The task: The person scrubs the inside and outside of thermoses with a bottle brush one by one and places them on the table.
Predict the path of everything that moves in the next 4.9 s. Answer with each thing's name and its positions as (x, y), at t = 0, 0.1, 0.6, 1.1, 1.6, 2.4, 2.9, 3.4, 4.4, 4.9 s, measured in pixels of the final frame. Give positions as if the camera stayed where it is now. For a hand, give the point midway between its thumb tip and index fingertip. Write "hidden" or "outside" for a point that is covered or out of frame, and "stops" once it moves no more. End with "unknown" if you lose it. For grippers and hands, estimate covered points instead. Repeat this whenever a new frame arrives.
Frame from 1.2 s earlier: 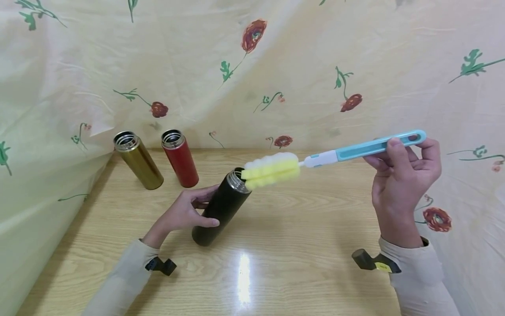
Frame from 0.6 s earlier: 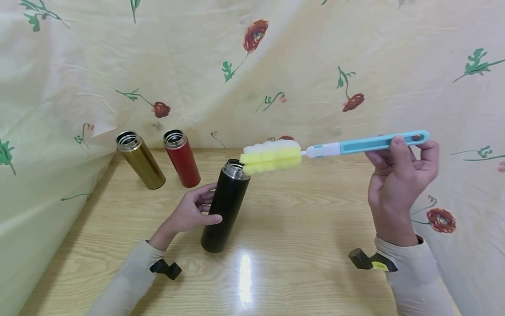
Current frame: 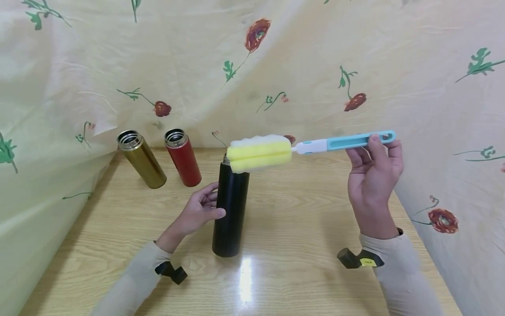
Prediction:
black thermos: (230, 207) (231, 207) (231, 207) (232, 205) (230, 203) (226, 195) (226, 191) (227, 191) (232, 207) (235, 206)
yellow sponge bottle brush with blue handle: (312, 147) (308, 148) (295, 154) (292, 158) (286, 170) (283, 194) (281, 214) (278, 220) (285, 182) (287, 170)
left hand: (235, 196) (235, 195) (237, 196) (236, 193) (231, 190) (225, 187) (225, 181) (227, 181) (235, 195) (240, 196)
right hand: (383, 136) (378, 136) (361, 141) (355, 147) (346, 158) (340, 175) (336, 189) (332, 192) (341, 169) (345, 160)

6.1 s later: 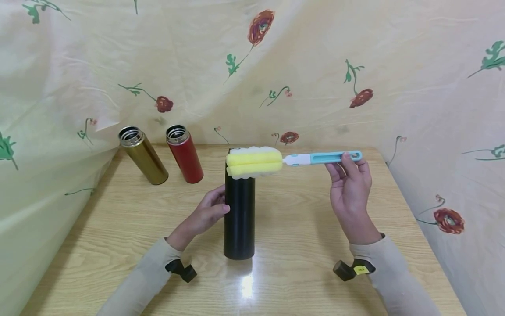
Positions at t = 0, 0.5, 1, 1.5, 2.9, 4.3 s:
black thermos: (240, 206) (241, 207) (239, 205) (236, 204) (229, 191) (236, 200)
yellow sponge bottle brush with blue handle: (294, 160) (298, 157) (296, 164) (290, 181) (287, 222) (292, 162)
left hand: (244, 199) (245, 194) (244, 193) (240, 190) (232, 183) (239, 188)
right hand: (354, 154) (359, 150) (355, 157) (348, 168) (342, 198) (355, 155)

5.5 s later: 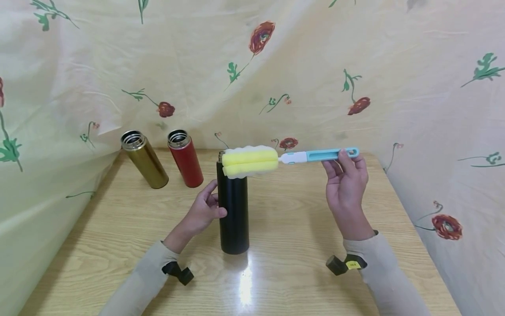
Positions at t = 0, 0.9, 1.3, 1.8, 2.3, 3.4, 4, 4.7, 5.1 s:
yellow sponge bottle brush with blue handle: (290, 158) (291, 165) (289, 170) (288, 170) (287, 182) (285, 221) (287, 214) (289, 189) (288, 173)
left hand: (236, 189) (242, 195) (241, 197) (239, 200) (236, 196) (231, 189) (233, 193) stops
right hand: (352, 150) (351, 158) (348, 162) (346, 164) (343, 172) (341, 201) (344, 193) (347, 173) (348, 160)

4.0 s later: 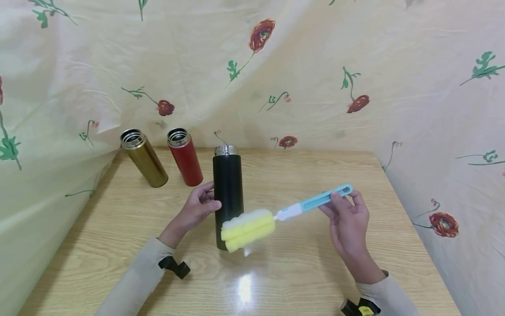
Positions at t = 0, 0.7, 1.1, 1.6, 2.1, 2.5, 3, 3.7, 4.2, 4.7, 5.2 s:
black thermos: (229, 197) (231, 202) (232, 204) (234, 205) (234, 205) (233, 205) (233, 206) (227, 190) (226, 183) (224, 175) (225, 176)
yellow sponge bottle brush with blue handle: (287, 212) (289, 187) (289, 172) (289, 159) (288, 159) (288, 159) (289, 162) (288, 188) (287, 209) (279, 227) (273, 227)
left hand: (233, 191) (235, 196) (236, 193) (237, 194) (238, 195) (237, 193) (237, 194) (230, 184) (229, 174) (226, 167) (227, 166)
right hand: (344, 191) (347, 171) (348, 159) (349, 148) (349, 148) (349, 150) (349, 155) (347, 175) (347, 192) (338, 206) (330, 210)

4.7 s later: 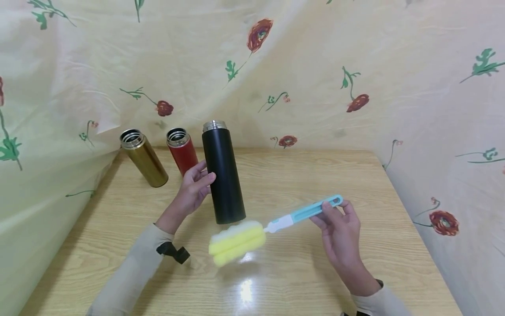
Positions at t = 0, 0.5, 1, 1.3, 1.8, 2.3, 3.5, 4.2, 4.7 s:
black thermos: (223, 174) (224, 174) (226, 176) (224, 175) (222, 173) (220, 172) (225, 160) stops
yellow sponge bottle brush with blue handle: (278, 224) (272, 224) (266, 226) (274, 224) (271, 222) (279, 222) (315, 211) (332, 197) (339, 197)
left hand: (225, 166) (225, 165) (227, 169) (225, 167) (223, 166) (221, 166) (231, 161) (231, 156) (232, 156)
right hand: (335, 202) (328, 207) (323, 209) (332, 207) (327, 209) (339, 210) (377, 204) (394, 206) (400, 207)

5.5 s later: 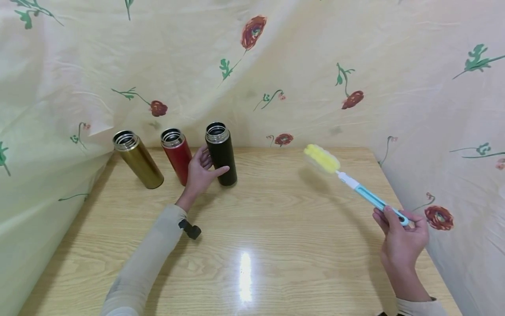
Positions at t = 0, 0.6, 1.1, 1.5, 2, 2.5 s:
yellow sponge bottle brush with blue handle: (353, 183) (361, 187) (364, 189) (364, 195) (359, 199) (349, 203)
right hand: (402, 209) (403, 214) (401, 217) (398, 220) (392, 222) (373, 229)

